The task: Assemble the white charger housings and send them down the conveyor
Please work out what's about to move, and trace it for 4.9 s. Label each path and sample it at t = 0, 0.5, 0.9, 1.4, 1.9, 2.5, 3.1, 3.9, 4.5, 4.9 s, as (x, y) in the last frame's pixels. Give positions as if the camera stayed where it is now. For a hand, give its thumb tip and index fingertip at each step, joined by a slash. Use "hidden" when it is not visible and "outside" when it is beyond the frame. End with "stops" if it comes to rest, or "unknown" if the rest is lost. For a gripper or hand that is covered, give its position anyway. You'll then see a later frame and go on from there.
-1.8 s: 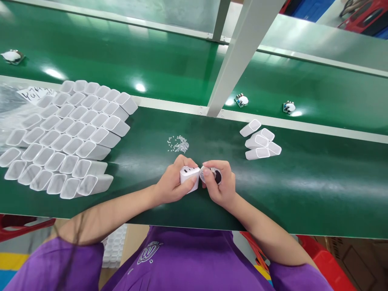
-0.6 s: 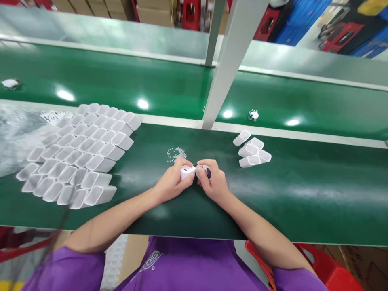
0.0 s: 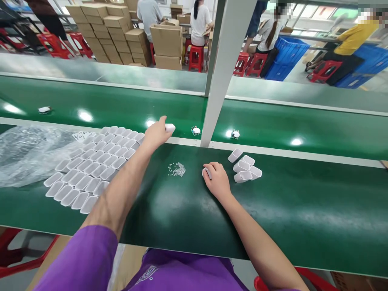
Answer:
white charger housing: (170, 129) (168, 125) (156, 124) (118, 124) stops
white charger housing: (235, 155) (235, 155) (235, 155) (235, 155) (236, 155) (194, 184) (189, 187) (188, 179) (191, 185) (189, 183)
left hand: (170, 134)/(167, 121) (170, 124)/(163, 115) (167, 135)/(166, 128) (180, 152)/(181, 144) (230, 164)/(239, 148) (192, 187)/(205, 171) (185, 191)/(197, 174) (188, 180)/(185, 172) (195, 191)/(195, 177) (194, 190)/(191, 176)
right hand: (204, 169)/(202, 167) (191, 177)/(187, 175) (184, 174)/(181, 174) (187, 175)/(187, 177) (191, 179)/(189, 178) (214, 171)/(212, 173) (200, 173)/(197, 174) (197, 181)/(195, 183) stops

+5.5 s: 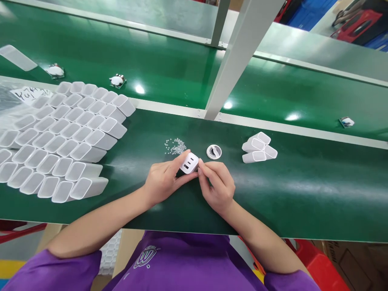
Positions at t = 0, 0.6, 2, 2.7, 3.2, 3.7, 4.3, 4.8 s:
white charger housing: (190, 163) (187, 176) (188, 175) (170, 86) (87, 75) stops
white charger housing: (253, 145) (253, 145) (253, 145) (253, 145) (250, 145) (216, 147) (166, 127) (170, 135)
left hand: (197, 171)/(190, 154) (196, 170)/(197, 164) (192, 165)/(195, 161) (168, 133)/(177, 133) (177, 143)/(185, 144) (191, 163)/(190, 139) (167, 134)/(156, 120) (173, 143)/(168, 126)
right hand: (203, 170)/(195, 163) (196, 171)/(193, 167) (198, 171)/(192, 164) (176, 94)/(184, 85) (237, 137)/(240, 142) (225, 144)/(227, 152) (186, 150)/(186, 151) (185, 149)/(182, 150)

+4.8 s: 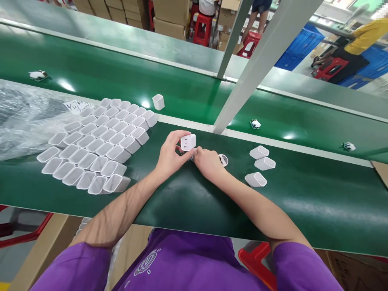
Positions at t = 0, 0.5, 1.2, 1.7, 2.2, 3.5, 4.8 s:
white charger housing: (189, 143) (209, 163) (218, 161) (217, 160) (211, 164) (208, 167) (213, 153)
left hand: (194, 148)/(191, 135) (204, 166)/(209, 150) (211, 173)/(212, 151) (209, 172)/(214, 152) (205, 162)/(208, 159) (207, 167)/(207, 167) (205, 162)/(201, 146)
right hand: (199, 155)/(195, 157) (220, 161)/(216, 162) (224, 163)/(219, 162) (219, 166)/(214, 162) (211, 164)/(206, 161) (208, 170)/(205, 170) (203, 171)/(205, 153)

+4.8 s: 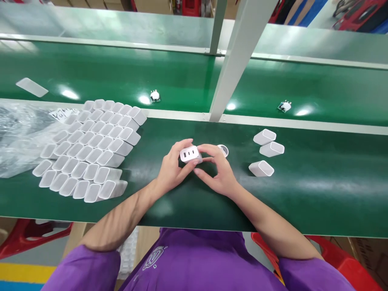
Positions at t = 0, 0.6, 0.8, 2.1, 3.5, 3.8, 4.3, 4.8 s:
white charger housing: (190, 155) (193, 101) (13, 88) stops
white charger housing: (261, 169) (261, 169) (261, 169) (173, 134) (203, 166) (202, 165) (202, 165) (197, 170)
left hand: (196, 159)/(190, 141) (172, 131)/(170, 127) (177, 135)/(174, 129) (174, 136)/(170, 130) (206, 172)/(208, 152) (208, 173)/(207, 151) (206, 171)/(205, 151) (200, 166)/(205, 158)
right hand: (194, 170)/(194, 149) (190, 100)/(184, 90) (187, 106)/(176, 93) (193, 155)/(192, 156) (216, 162)/(211, 163) (216, 163)/(211, 163) (212, 167)/(205, 165) (206, 167)/(201, 163)

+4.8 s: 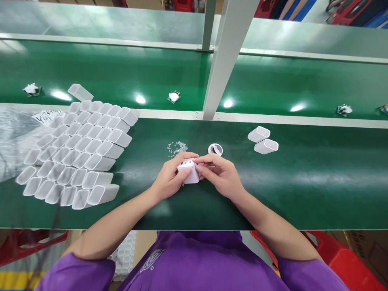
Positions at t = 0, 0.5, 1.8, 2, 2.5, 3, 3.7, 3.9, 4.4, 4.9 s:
white charger housing: (189, 171) (188, 174) (188, 175) (188, 175) (188, 170) (170, 98) (50, 85) stops
white charger housing: (259, 134) (259, 134) (259, 134) (259, 134) (259, 134) (259, 134) (253, 136) (209, 140) (150, 132) (156, 134)
left hand: (192, 167)/(197, 159) (194, 167)/(194, 165) (194, 168)/(193, 168) (194, 167)/(193, 167) (192, 160)/(192, 160) (161, 130)/(173, 133) (164, 135)/(173, 136) (181, 149)/(178, 135) (162, 136)/(153, 127) (166, 137)/(158, 128)
right hand: (197, 168)/(192, 164) (194, 172)/(192, 167) (195, 172)/(191, 170) (194, 171)/(191, 169) (195, 169)/(190, 161) (179, 105)/(173, 93) (252, 132)/(250, 127) (216, 138)/(214, 130) (192, 148)/(188, 147) (188, 149)/(187, 154)

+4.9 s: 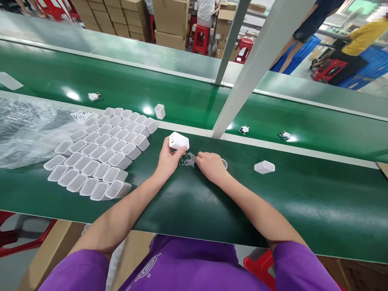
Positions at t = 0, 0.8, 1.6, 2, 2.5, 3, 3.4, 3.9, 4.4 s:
white charger housing: (179, 142) (202, 166) (201, 171) (206, 169) (211, 172) (209, 171) (207, 168) (204, 174) (202, 175)
left hand: (186, 146)/(179, 138) (202, 172)/(205, 160) (203, 181)/(204, 165) (207, 177)/(207, 163) (212, 182)/(212, 166) (210, 181)/(211, 165) (208, 177)/(208, 161) (202, 174)/(202, 162) (204, 173)/(198, 169)
right hand: (198, 160)/(197, 164) (214, 166)/(208, 167) (213, 168)/(208, 168) (218, 166)/(214, 168) (219, 168)/(215, 169) (220, 169)/(216, 169) (216, 172)/(210, 168) (209, 173)/(204, 167) (207, 176)/(203, 171)

